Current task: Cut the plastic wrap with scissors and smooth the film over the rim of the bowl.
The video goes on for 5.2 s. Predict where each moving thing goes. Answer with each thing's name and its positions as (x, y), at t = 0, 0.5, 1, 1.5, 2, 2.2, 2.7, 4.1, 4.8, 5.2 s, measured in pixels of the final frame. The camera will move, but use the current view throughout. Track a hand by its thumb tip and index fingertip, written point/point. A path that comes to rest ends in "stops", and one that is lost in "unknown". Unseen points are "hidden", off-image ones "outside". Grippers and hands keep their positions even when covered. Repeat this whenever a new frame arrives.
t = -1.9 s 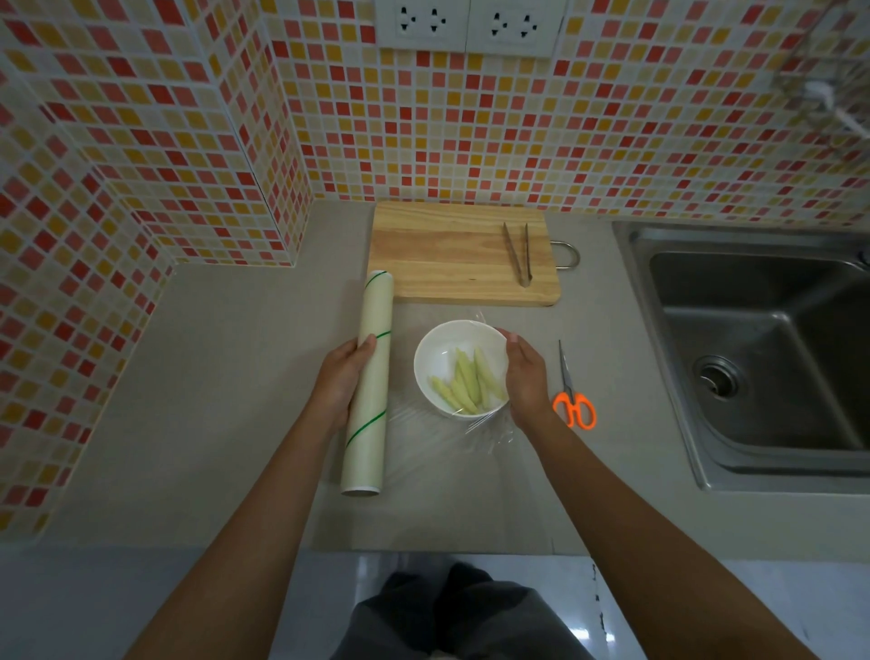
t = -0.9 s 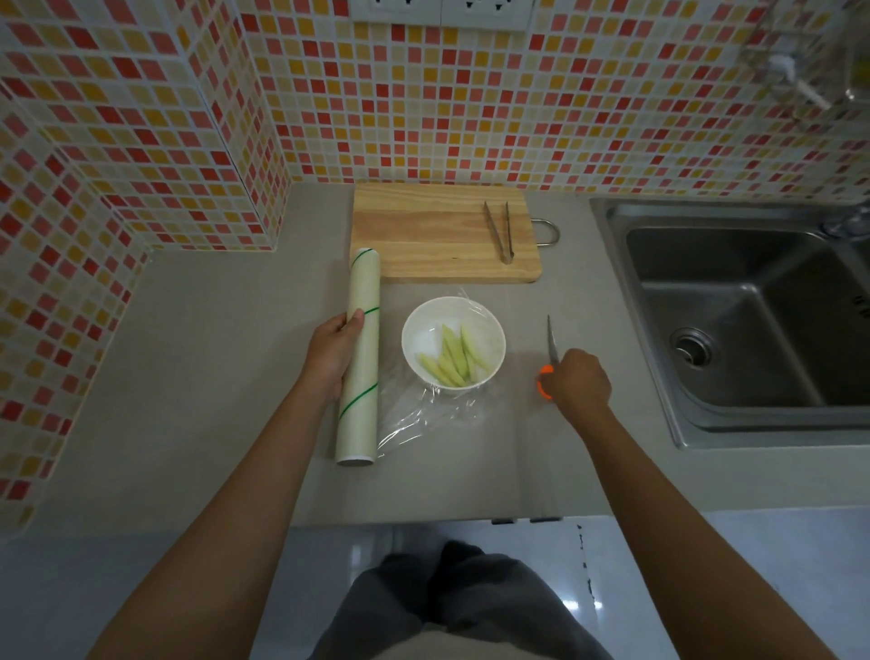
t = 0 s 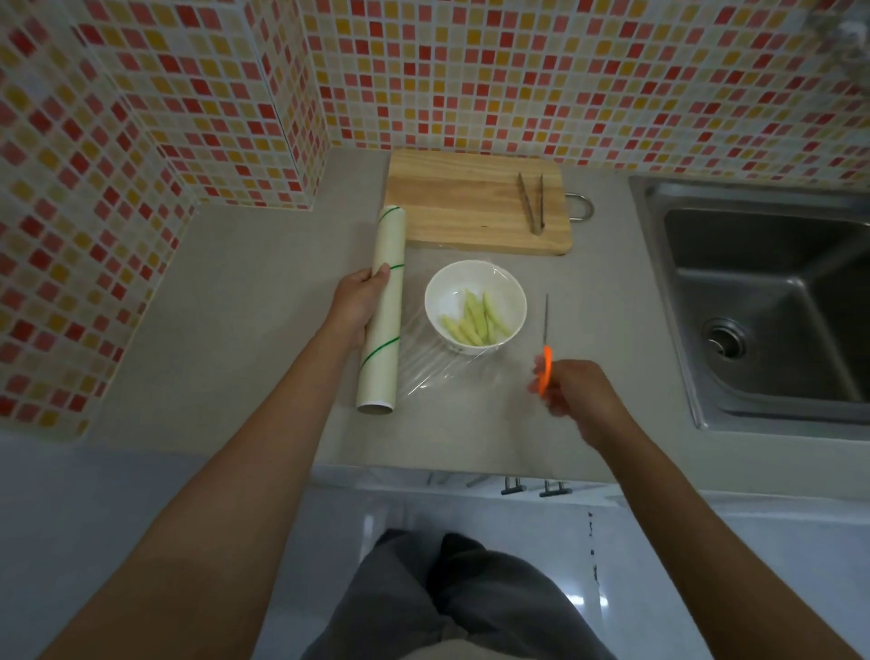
orange-handled scissors: (545, 351) (446, 443) (403, 405) (399, 401) (403, 379) (401, 376) (406, 346) (399, 273) (401, 229) (406, 215)
clear plastic film sheet: (459, 323) (463, 312) (466, 315) (466, 314) (468, 311) (467, 309) (467, 308) (465, 304) (456, 301) (454, 304)
right hand: (540, 365)/(530, 372) (440, 434)/(438, 484) (398, 393)/(396, 445) (396, 392)/(394, 436) (404, 369)/(399, 424) (402, 372)/(406, 421) (404, 340)/(407, 393) (396, 264)/(404, 320) (402, 220)/(404, 267) (405, 206)/(408, 254)

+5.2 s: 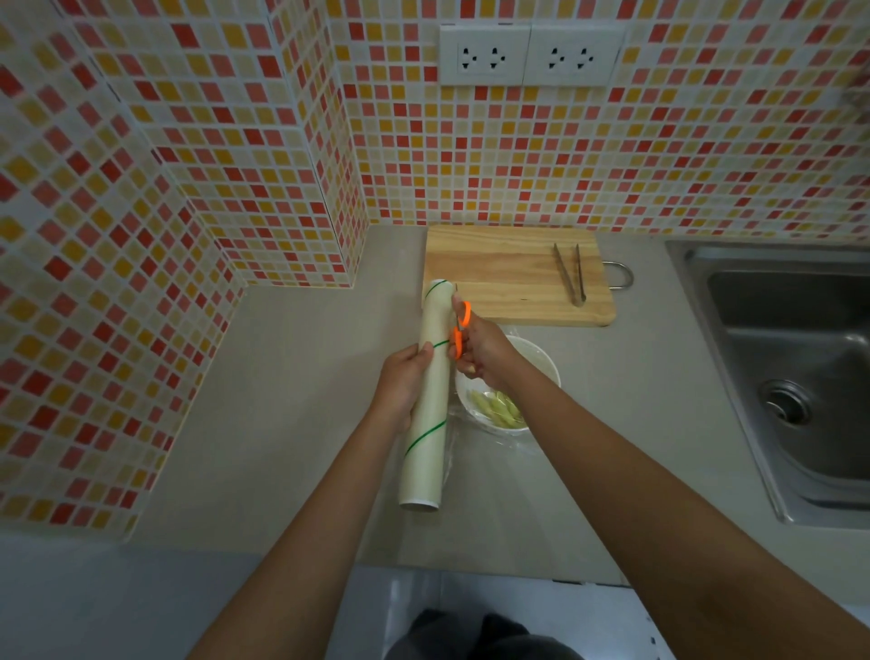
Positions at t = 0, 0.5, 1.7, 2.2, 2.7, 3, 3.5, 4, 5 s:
plastic wrap roll: (430, 392) (412, 400) (406, 430) (414, 418) stops
orange-handled scissors: (459, 313) (497, 271) (625, 425) (635, 411) stops
white bowl of cucumber strips: (508, 385) (508, 385) (508, 385) (508, 385) (529, 403) (529, 401) (524, 398) (525, 405) (535, 405)
clear plastic film sheet: (502, 388) (504, 388) (504, 388) (509, 384) (523, 401) (524, 400) (519, 401) (520, 409) (529, 409)
left hand: (432, 346)/(447, 355) (407, 356)/(421, 365) (418, 388)/(381, 378) (458, 339)/(447, 343) (487, 361)/(489, 374) (483, 362)/(487, 365) (475, 360)/(485, 365) (465, 368)/(467, 361) (468, 344)/(492, 355)
right hand: (452, 294)/(456, 340) (487, 257)/(474, 301) (626, 426)/(630, 433) (572, 345)/(555, 350) (581, 344)/(565, 359) (534, 336)/(530, 353) (548, 360)/(541, 361) (562, 344)/(550, 341) (579, 363)/(547, 366)

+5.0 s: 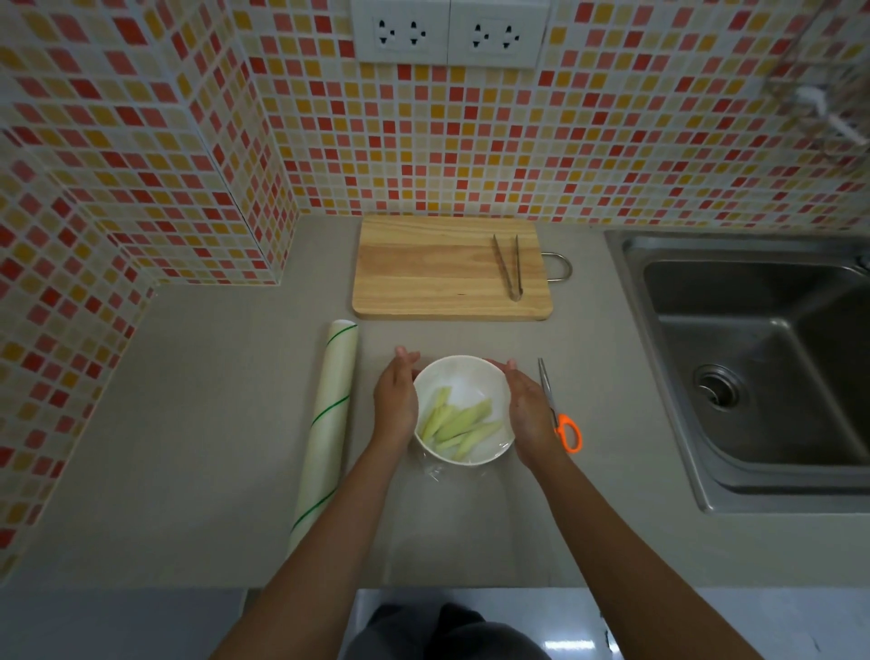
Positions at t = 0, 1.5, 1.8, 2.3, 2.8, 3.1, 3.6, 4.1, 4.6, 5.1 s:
white bowl of cucumber strips: (462, 410) (464, 421) (458, 418) (460, 419) (468, 424) (460, 423) (469, 426) (458, 425) stops
left hand: (395, 346)/(424, 356) (410, 381)/(422, 362) (392, 389)/(417, 374) (396, 390)/(421, 376) (412, 371)/(441, 375) (365, 358)/(394, 351) (401, 380)/(435, 368) (371, 369)/(392, 349) (391, 387)/(395, 364) (379, 355)/(396, 339)
right hand: (510, 362)/(480, 365) (514, 368)/(476, 376) (546, 362)/(500, 360) (519, 378)/(475, 380) (483, 350)/(455, 370) (511, 371)/(478, 387) (490, 354)/(463, 369) (513, 350)/(484, 358) (470, 347)/(445, 373) (511, 345)/(474, 369)

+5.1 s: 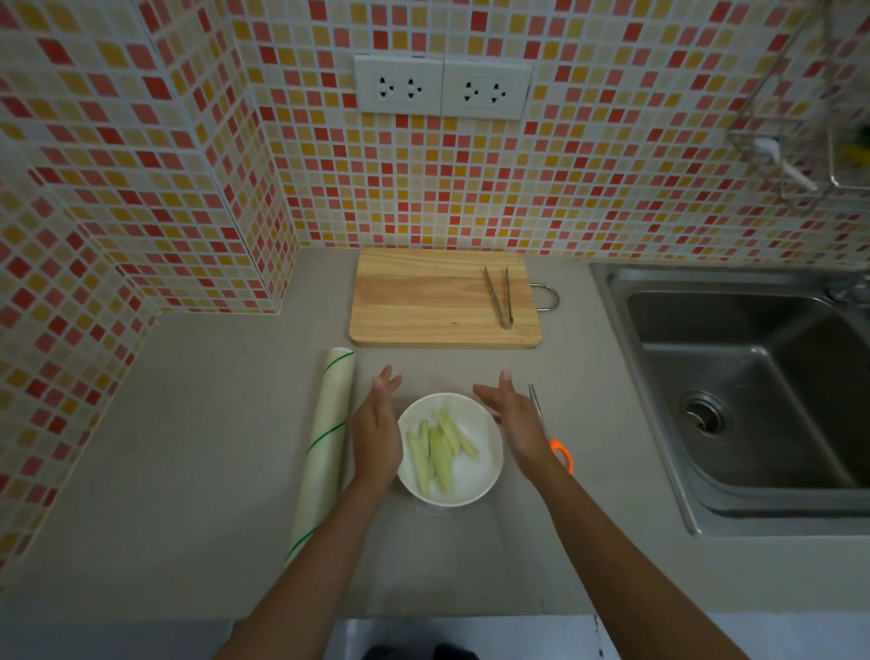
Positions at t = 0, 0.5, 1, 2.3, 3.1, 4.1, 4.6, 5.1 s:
white bowl of cucumber strips: (450, 449) (448, 448) (449, 443) (445, 433) (448, 426) (449, 420) (449, 420) (460, 420)
clear plastic film sheet: (450, 449) (448, 448) (449, 443) (445, 433) (448, 426) (449, 420) (449, 420) (460, 420)
left hand: (376, 381)/(392, 366) (390, 391)/(413, 379) (385, 409)/(406, 396) (391, 408)/(402, 395) (396, 378)/(408, 369) unknown
right hand: (503, 371)/(468, 395) (469, 381)/(444, 412) (467, 373)/(438, 393) (487, 397)/(464, 409) (514, 392)/(501, 374) (532, 396)/(505, 382) (534, 365)/(509, 357) (515, 411)/(488, 398)

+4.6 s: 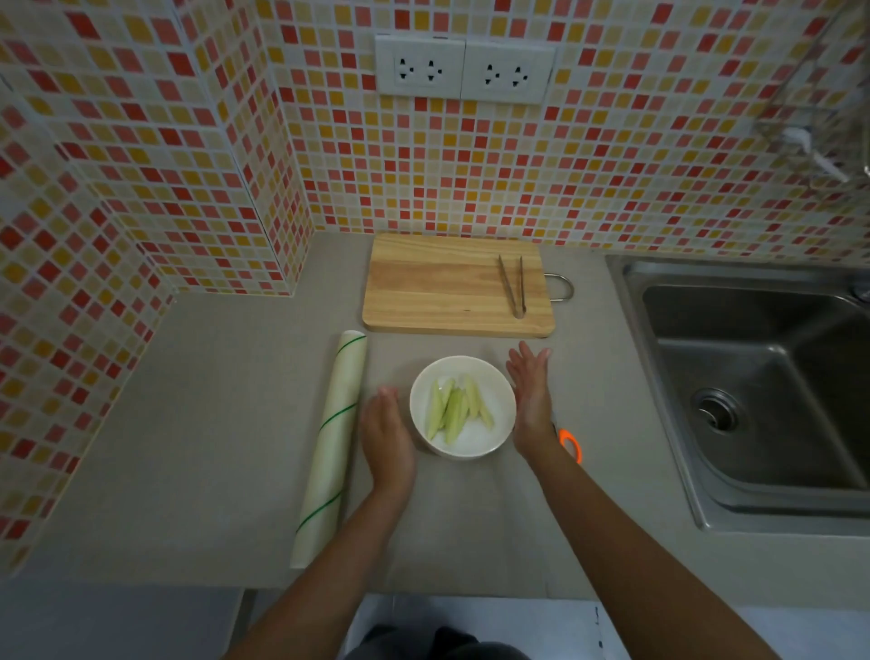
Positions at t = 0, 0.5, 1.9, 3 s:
left hand: (379, 392)/(404, 393) (408, 367)/(441, 363) (383, 385)/(417, 370) (382, 366)/(428, 358)
right hand: (546, 354)/(521, 345) (526, 399)/(499, 386) (506, 367)/(468, 371) (516, 377)/(498, 367)

